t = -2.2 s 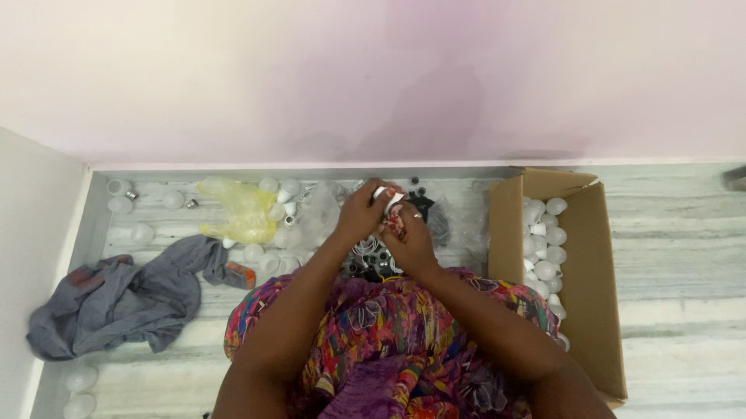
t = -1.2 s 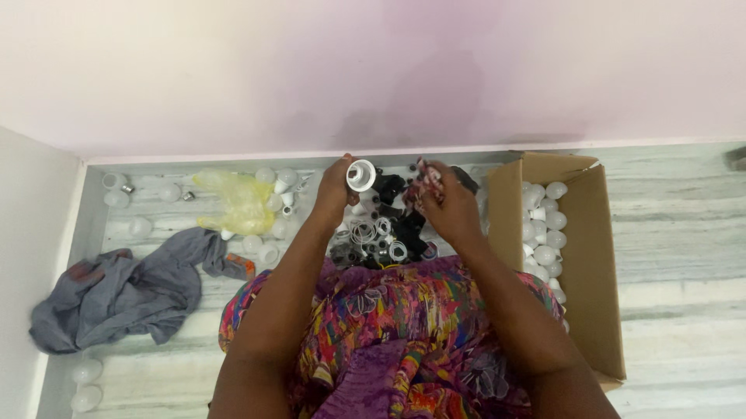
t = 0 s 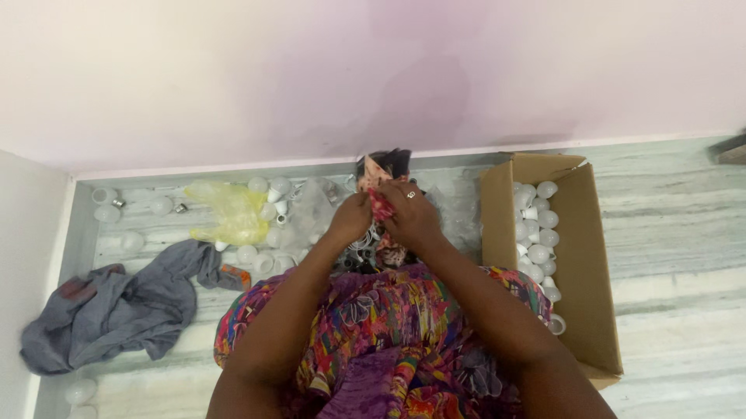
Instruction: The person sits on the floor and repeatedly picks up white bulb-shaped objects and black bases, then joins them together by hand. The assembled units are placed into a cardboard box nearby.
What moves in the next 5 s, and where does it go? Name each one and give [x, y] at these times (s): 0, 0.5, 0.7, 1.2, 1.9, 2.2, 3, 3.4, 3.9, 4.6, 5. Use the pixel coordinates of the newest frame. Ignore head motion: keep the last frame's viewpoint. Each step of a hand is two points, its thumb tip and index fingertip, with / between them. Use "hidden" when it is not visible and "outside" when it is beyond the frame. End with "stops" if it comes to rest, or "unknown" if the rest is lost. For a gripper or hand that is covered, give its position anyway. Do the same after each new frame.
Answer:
red patterned cloth: [381, 204] [382, 241] [385, 231] [385, 243] [389, 192] [375, 243] [407, 244] [440, 214] [424, 227] [423, 222] [420, 220]
white bulb housing: hidden [381, 204] [372, 211] [381, 205] [377, 192] [360, 182] hidden hidden hidden hidden hidden
left hand: [372, 193]/[374, 194] [376, 195]/[380, 184] [373, 192]/[367, 194] [378, 209]/[384, 190] [375, 208]/[380, 204] [354, 186]/[360, 184] [430, 179]/[420, 146] [354, 264]/[345, 268] [322, 257]/[325, 249] [322, 262]/[319, 252] [355, 225]/[345, 229]
right hand: [382, 209]/[384, 190] [381, 205]/[377, 208] [381, 215]/[388, 206] [381, 205]/[373, 206] [387, 205]/[390, 188] [380, 210]/[376, 222] [392, 231]/[405, 220] [445, 190]/[449, 176] [426, 211]/[430, 198] [419, 209]/[421, 199] [414, 198]/[421, 190]

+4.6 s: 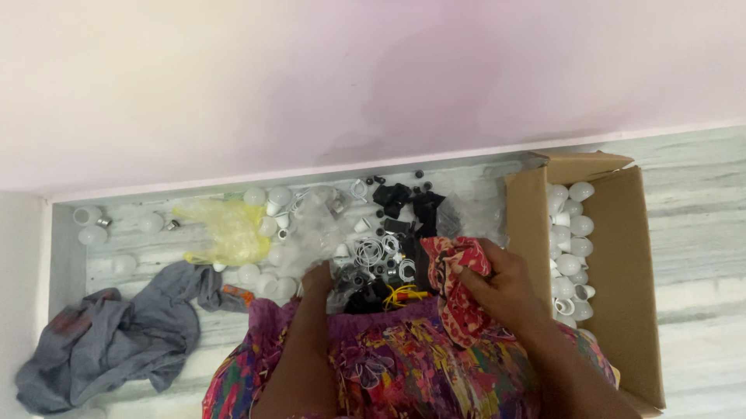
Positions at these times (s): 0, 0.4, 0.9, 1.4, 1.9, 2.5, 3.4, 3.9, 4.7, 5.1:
red patterned cloth: [459, 283] [453, 273] [428, 293] [433, 287] [410, 303] [386, 280] [407, 300] [387, 282] [411, 306] [415, 275]
white bulb housing: hidden [356, 233] [389, 236] [371, 252] [376, 260] [381, 259] [398, 265] [382, 250] [395, 263] [400, 262]
left hand: [331, 275]/[328, 263] [367, 240]/[355, 242] [386, 242]/[391, 236] [371, 256]/[366, 249] [382, 265]/[385, 261] [383, 264]/[388, 260] [390, 272]/[392, 259] [382, 256]/[393, 250] [388, 271]/[393, 259] [388, 266]/[398, 260]
right hand: [455, 268]/[455, 249] [447, 249]/[453, 233] [406, 272]/[409, 234] [414, 262]/[417, 225] [384, 286]/[382, 246] [395, 256]/[385, 246] [406, 242]/[395, 247] [391, 272]/[388, 256] [413, 251]/[405, 244] [415, 256]/[412, 246]

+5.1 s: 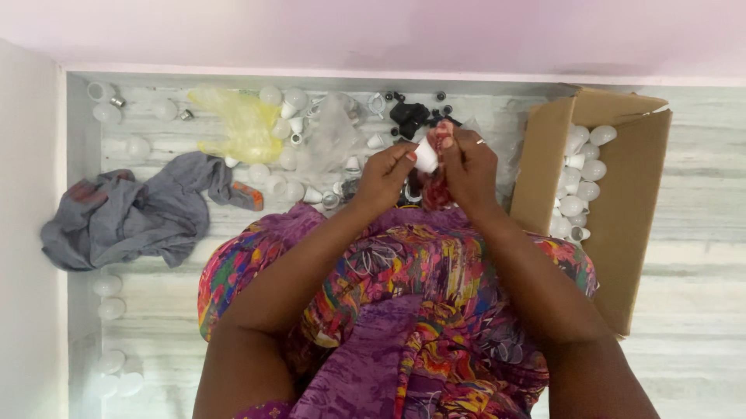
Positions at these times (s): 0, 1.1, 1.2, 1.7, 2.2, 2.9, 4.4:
red patterned cloth: [437, 169] [434, 183] [437, 152] [437, 212] [417, 176] [442, 194] [392, 205]
white bulb housing: [424, 156] [407, 144] [405, 156] [423, 164] [400, 175] [387, 147] [408, 151]
left hand: [414, 157]/[422, 156] [398, 134]/[410, 130] [389, 133]/[404, 154] [423, 175]/[425, 151] [402, 150]/[408, 162] [370, 134]/[389, 129] [411, 148]/[409, 132]
right hand: [440, 148]/[438, 142] [456, 143]/[445, 145] [435, 160]/[435, 148] [428, 166]/[434, 158] [414, 175]/[420, 161] [431, 161]/[440, 155] [401, 188]/[400, 162]

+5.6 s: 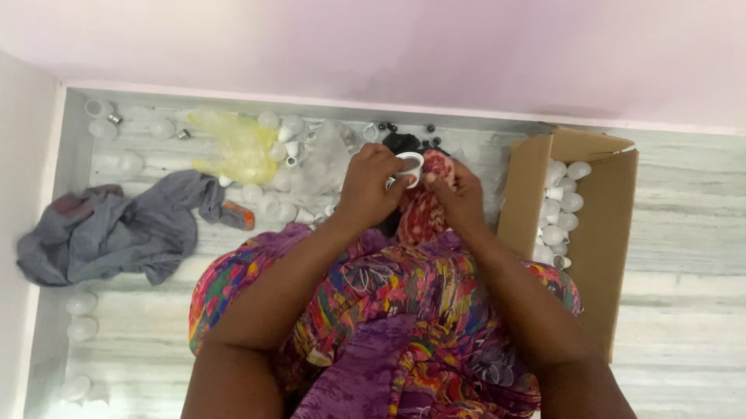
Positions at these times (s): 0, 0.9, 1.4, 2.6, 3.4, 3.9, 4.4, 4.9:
red patterned cloth: [427, 204] [431, 196] [428, 199] [420, 209] [431, 185] [428, 175] [427, 238] [423, 233]
white bulb housing: [407, 169] [400, 153] [422, 174] [420, 173] [419, 196] [411, 200] [425, 180] [530, 179]
left hand: [409, 178]/[404, 166] [391, 153]/[393, 151] [417, 182]/[418, 173] [417, 187]/[421, 167] [422, 180]/[418, 182] [417, 184]/[414, 189] [413, 193]/[421, 170] [506, 192]/[503, 158]
right hand: [429, 178]/[431, 160] [413, 182]/[433, 168] [435, 167]/[425, 164] [436, 172]/[425, 175] [421, 189]/[436, 178] [418, 194]/[423, 181] [416, 191]/[403, 198] [379, 223]/[389, 220]

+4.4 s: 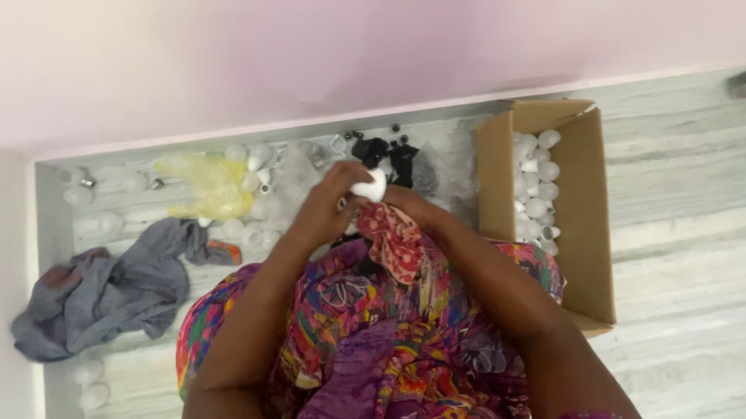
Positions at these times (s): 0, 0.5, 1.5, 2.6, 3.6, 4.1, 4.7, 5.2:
red patterned cloth: [393, 239] [389, 234] [381, 226] [374, 175] [372, 213] [378, 212] [371, 173] [396, 213]
white bulb housing: [369, 185] [476, 160] hidden hidden hidden hidden hidden hidden
white bulb housing: hidden hidden [362, 220] hidden [358, 187] [365, 185] [366, 192] [330, 184]
left hand: [362, 200]/[362, 176] [455, 178]/[448, 145] [362, 216]/[360, 215] [355, 189]/[364, 186] [340, 184]/[349, 182] [364, 192]/[363, 166] [361, 177]/[372, 181] [324, 184]/[331, 170]
right hand: [371, 196]/[362, 204] [345, 233]/[356, 227] [378, 232]/[391, 218] [368, 209]/[358, 186] [385, 177]/[371, 179] [381, 178]/[380, 181] [372, 189]/[380, 169] [376, 188]/[387, 178]

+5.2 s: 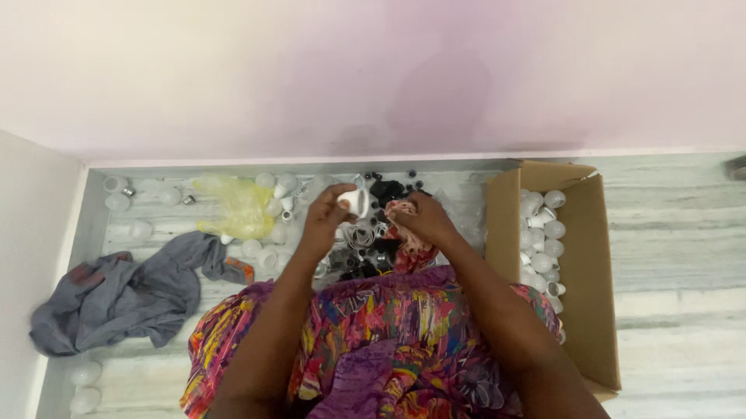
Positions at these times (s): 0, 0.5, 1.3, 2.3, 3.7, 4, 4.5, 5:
red patterned cloth: [409, 239] [421, 223] [393, 209] [395, 244] [380, 246] [390, 222] [385, 217] [417, 227]
white bulb housing: [354, 203] [247, 171] [385, 220] [392, 220] [376, 213] [371, 188] [378, 201] [392, 212]
left hand: [349, 202]/[356, 191] [249, 172]/[249, 163] [380, 206]/[381, 215] [394, 215]/[393, 205] [376, 210]/[374, 206] [365, 193]/[363, 180] [374, 206]/[377, 205] [385, 217]/[384, 209]
right hand: [394, 214]/[403, 206] [420, 195]/[428, 185] [390, 217]/[400, 203] [401, 214]/[399, 207] [390, 227]/[382, 214] [407, 206]/[400, 190] [389, 229]/[395, 212] [420, 202]/[418, 191]

